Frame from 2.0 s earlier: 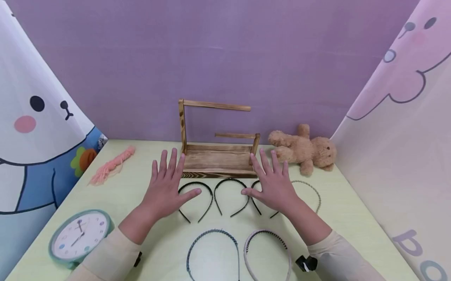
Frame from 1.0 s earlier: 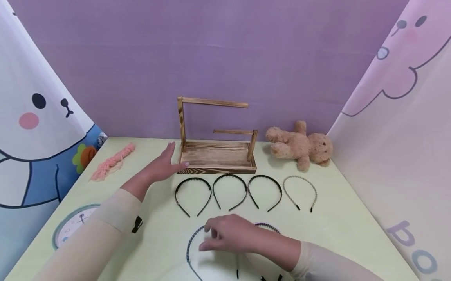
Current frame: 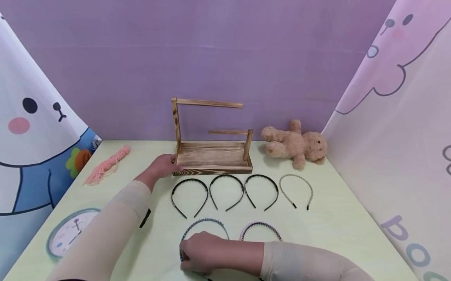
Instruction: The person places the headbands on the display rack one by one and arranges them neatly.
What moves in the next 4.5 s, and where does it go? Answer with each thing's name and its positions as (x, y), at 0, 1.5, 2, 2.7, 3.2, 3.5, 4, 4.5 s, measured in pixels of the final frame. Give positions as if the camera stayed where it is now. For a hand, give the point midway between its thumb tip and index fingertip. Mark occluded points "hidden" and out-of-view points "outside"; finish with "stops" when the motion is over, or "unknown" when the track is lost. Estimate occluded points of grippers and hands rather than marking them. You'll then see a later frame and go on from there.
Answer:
blue beaded headband: (205, 244) (215, 141) (239, 142) (244, 143) stops
right hand: (183, 268) (215, 150) (237, 149) (245, 151) (246, 152) (245, 151) (247, 155) (248, 174)

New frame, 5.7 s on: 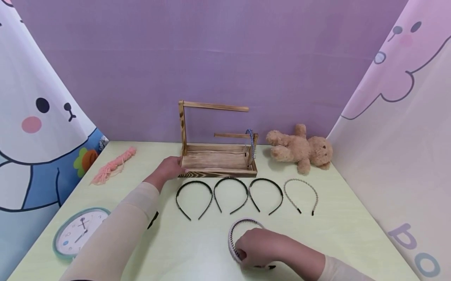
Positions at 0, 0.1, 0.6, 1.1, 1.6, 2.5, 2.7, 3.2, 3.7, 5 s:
pale pink headband: (248, 242) (245, 239) (222, 199) (218, 153) (220, 142) (240, 147) stops
right hand: (246, 263) (244, 260) (233, 214) (225, 169) (223, 154) (241, 156) (241, 157) (242, 160) (271, 171) (290, 183)

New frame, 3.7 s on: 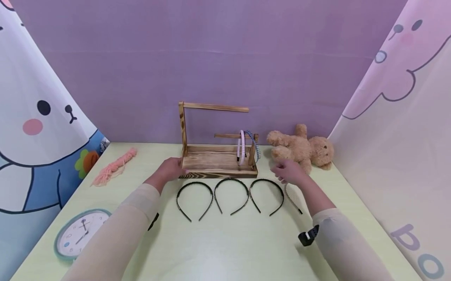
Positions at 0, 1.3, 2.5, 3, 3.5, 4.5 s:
thin gold headband: (300, 197) (304, 192) (237, 163) (218, 147) (225, 145) (228, 149)
right hand: (272, 172) (290, 184) (249, 166) (227, 157) (227, 152) (233, 159)

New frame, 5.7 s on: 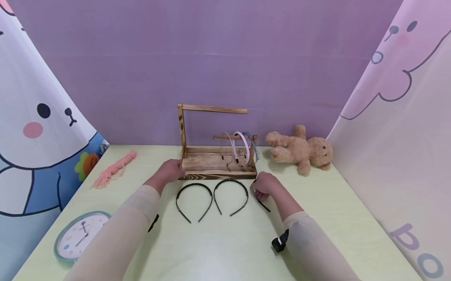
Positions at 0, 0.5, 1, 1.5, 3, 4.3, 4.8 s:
black headband with silver rhinestones: (265, 194) (271, 184) (272, 161) (271, 130) (205, 111) (190, 117) (190, 117)
right hand: (253, 191) (260, 180) (270, 159) (272, 134) (207, 118) (197, 130) (209, 164)

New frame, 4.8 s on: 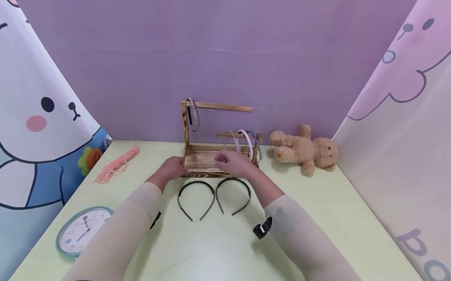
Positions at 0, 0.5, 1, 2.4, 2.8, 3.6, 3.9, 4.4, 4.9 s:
black headband with purple rhinestones: (233, 195) (233, 196) (237, 198) (227, 167) (240, 133) (262, 106) (252, 106) (225, 110) (207, 120)
right hand: (212, 162) (216, 195) (222, 203) (234, 169) (248, 142) (261, 116) (251, 115) (226, 118) (210, 126)

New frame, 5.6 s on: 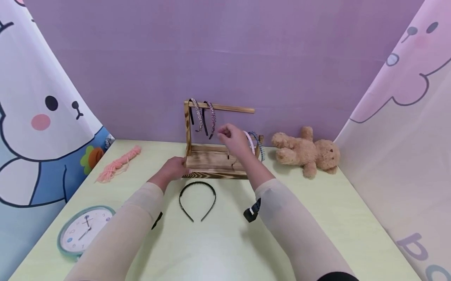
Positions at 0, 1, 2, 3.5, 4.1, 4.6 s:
black headband with pale rhinestones: (197, 201) (197, 200) (207, 200) (250, 138) (267, 109) (245, 103)
right hand: (216, 134) (182, 199) (194, 211) (253, 138) (267, 114) (246, 110)

